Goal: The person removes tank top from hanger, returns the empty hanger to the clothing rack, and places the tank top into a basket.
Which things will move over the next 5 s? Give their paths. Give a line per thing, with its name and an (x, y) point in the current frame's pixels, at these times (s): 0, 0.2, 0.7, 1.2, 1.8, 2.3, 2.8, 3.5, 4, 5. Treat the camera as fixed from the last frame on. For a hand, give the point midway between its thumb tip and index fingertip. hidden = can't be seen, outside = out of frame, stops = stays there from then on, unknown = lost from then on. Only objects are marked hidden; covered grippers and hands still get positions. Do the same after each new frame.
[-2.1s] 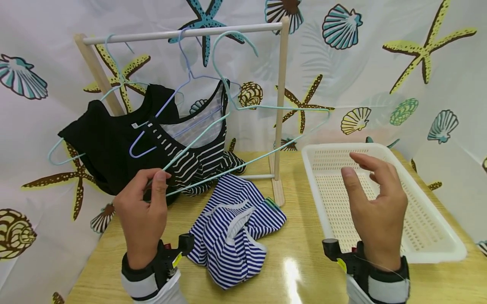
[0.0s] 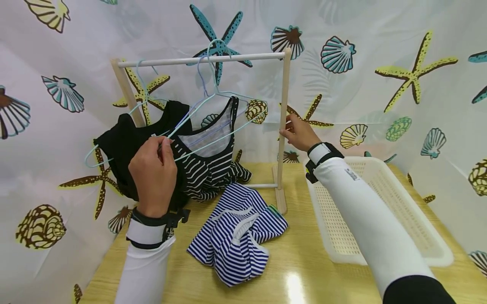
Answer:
mint green wire hanger: (217, 110) (220, 104) (234, 100) (247, 108) (252, 113) stops
left hand: (173, 140) (175, 133) (194, 125) (206, 131) (215, 137) (213, 136) (210, 140) (207, 145) (212, 146) (237, 167)
right hand: (281, 128) (281, 128) (281, 129) (281, 130) (281, 130) (281, 130) (281, 130) (281, 130) (280, 130) (295, 144)

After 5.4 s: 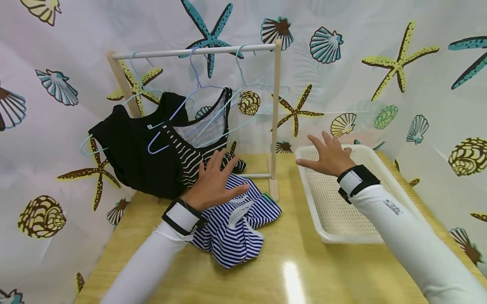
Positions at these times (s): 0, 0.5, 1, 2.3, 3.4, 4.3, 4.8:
right hand: (302, 149) (322, 161) (333, 166) (359, 172) (364, 173) stops

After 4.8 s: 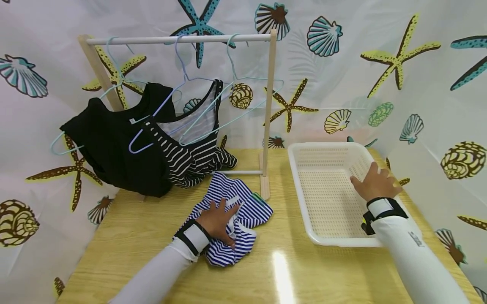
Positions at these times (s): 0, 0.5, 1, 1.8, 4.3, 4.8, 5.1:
blue and white striped top: (230, 219) (232, 223) (237, 228) (247, 237) (349, 206) (344, 216) (337, 217)
left hand: (239, 222) (240, 224) (240, 232) (243, 237) (345, 197) (343, 197) (338, 197)
right hand: (360, 172) (359, 171) (360, 172) (361, 169) (357, 172) (366, 171) (369, 174)

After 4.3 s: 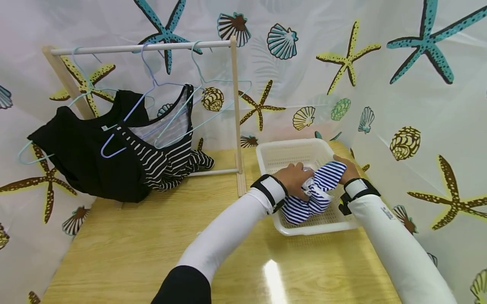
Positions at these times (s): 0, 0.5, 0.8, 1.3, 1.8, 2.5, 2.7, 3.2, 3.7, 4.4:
blue and white striped top: (314, 193) (310, 202) (304, 203) stops
left hand: (310, 185) (307, 185) (303, 185) (278, 183) (256, 178) (212, 170) (200, 172) (183, 170) (170, 173) (106, 161)
right hand: (324, 163) (329, 161) (332, 163) (334, 164) (341, 165) (299, 155) (287, 157) (270, 160) (254, 162) (244, 148)

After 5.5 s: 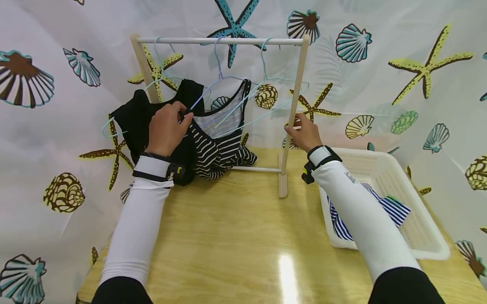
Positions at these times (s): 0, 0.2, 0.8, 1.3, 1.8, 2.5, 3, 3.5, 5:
periwinkle blue wire hanger: (218, 95) (218, 94) (219, 94) (220, 94) (217, 94) (219, 84) (213, 84) (204, 84) hidden
left hand: (192, 114) (195, 114) (196, 110) (197, 111) (195, 111) (193, 103) (184, 106) (174, 107) unknown

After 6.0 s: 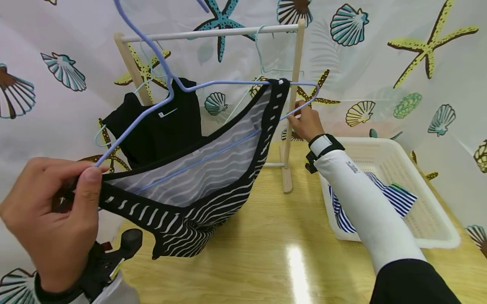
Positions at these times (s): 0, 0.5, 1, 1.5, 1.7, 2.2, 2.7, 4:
periwinkle blue wire hanger: (185, 127) (225, 130) (231, 143) (232, 151) (230, 149) (237, 149) (254, 153) (265, 159)
black and white striped tank top: (199, 194) (225, 192) (231, 196) (231, 199) (228, 198) (232, 198) (244, 200) (256, 205)
left hand: (107, 162) (159, 152) (176, 160) (180, 168) (179, 168) (184, 169) (197, 170) (212, 167)
right hand: (289, 113) (291, 116) (289, 114) (289, 115) (289, 115) (310, 109) (314, 143) (324, 150)

